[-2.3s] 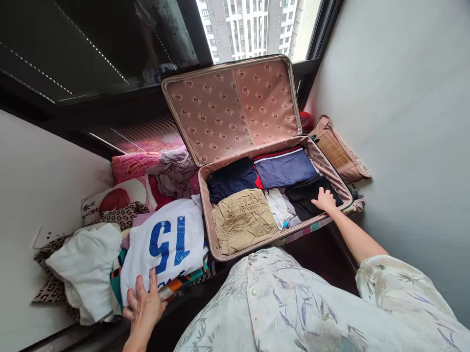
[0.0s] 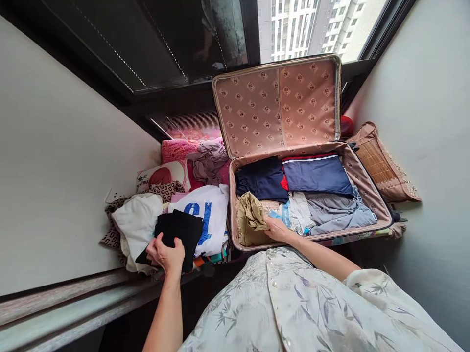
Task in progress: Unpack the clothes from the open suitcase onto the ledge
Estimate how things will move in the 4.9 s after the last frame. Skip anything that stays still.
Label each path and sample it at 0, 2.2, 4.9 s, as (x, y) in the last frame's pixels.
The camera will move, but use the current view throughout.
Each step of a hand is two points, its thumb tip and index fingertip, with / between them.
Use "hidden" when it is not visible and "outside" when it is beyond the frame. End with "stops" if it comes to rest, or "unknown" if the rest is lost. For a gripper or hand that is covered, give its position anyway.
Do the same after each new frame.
khaki folded shorts: (251, 216) (246, 206) hidden
dark navy folded garment: (261, 179) (247, 187) hidden
navy garment with red and white stripe: (317, 175) (312, 174) (247, 178)
left hand: (176, 237)/(164, 233) (249, 198)/(245, 199) unknown
right hand: (267, 229)/(261, 222) (335, 176)/(349, 173) (266, 205)/(264, 187)

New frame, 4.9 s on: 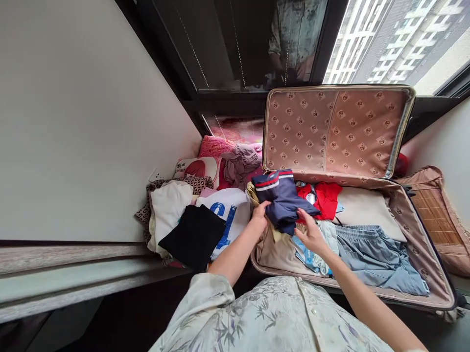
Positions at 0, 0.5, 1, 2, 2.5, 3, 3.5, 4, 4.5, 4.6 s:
navy garment with red and white stripe: (279, 194) (257, 180) (238, 168) (242, 174) stops
red and white garment: (305, 195) (305, 195) (305, 195) (305, 195) (305, 195) (300, 200) (297, 199) (300, 191) (316, 174) (328, 188)
red garment: (328, 199) (328, 199) (328, 199) (328, 199) (328, 199) (326, 198) (322, 198) (335, 200) (355, 203) (357, 207)
right hand: (295, 229)/(296, 210) (321, 263)/(324, 252) (315, 273)/(312, 260) (371, 247)/(385, 239) (352, 238)/(356, 222) (325, 201)/(335, 196) (322, 200)/(327, 198) unknown

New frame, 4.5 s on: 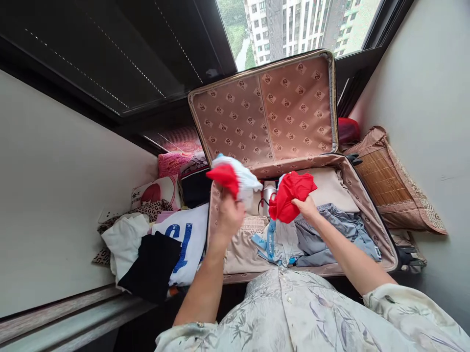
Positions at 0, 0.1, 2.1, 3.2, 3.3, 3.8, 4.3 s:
red and white garment: (234, 179) (255, 188) hidden hidden hidden hidden hidden
red garment: (292, 194) (290, 198) (414, 288) stops
white and light blue garment: (278, 242) (278, 242) (278, 242) hidden hidden (418, 247) (424, 254)
grey elastic-waist pants: (334, 237) (334, 237) (334, 237) (334, 237) (334, 237) (334, 237) (324, 234)
left hand: (246, 200)/(243, 186) (267, 212)/(265, 196) (245, 239)/(233, 224) (287, 231)/(288, 224) (282, 230)/(283, 224) (272, 242)/(270, 238) (284, 245)/(283, 240)
right hand: (288, 200)/(290, 196) (284, 205)/(283, 203) (336, 224)/(331, 215) unknown

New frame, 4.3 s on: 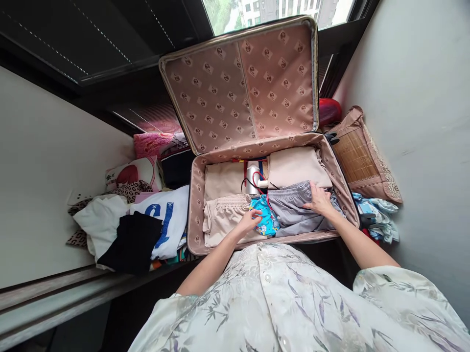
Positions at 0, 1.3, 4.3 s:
grey elastic-waist pants: (301, 208) (298, 180) hidden
left hand: (263, 219)/(263, 215) (261, 219)/(261, 216) (204, 220)/(249, 215)
right hand: (304, 205)/(308, 183) (309, 158)/(313, 148) (316, 215)/(313, 205)

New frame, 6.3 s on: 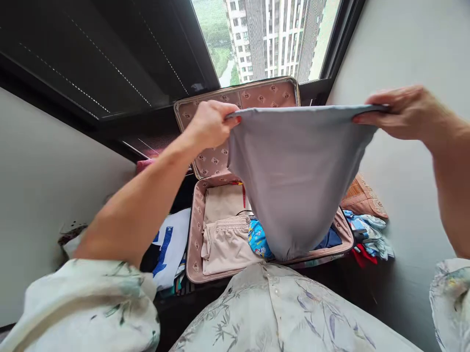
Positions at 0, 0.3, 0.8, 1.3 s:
grey elastic-waist pants: (297, 176) (293, 169) (288, 202) (288, 202)
left hand: (242, 119)/(238, 127) (261, 128)/(259, 132) (264, 223)/(264, 221) (274, 200)/(282, 182)

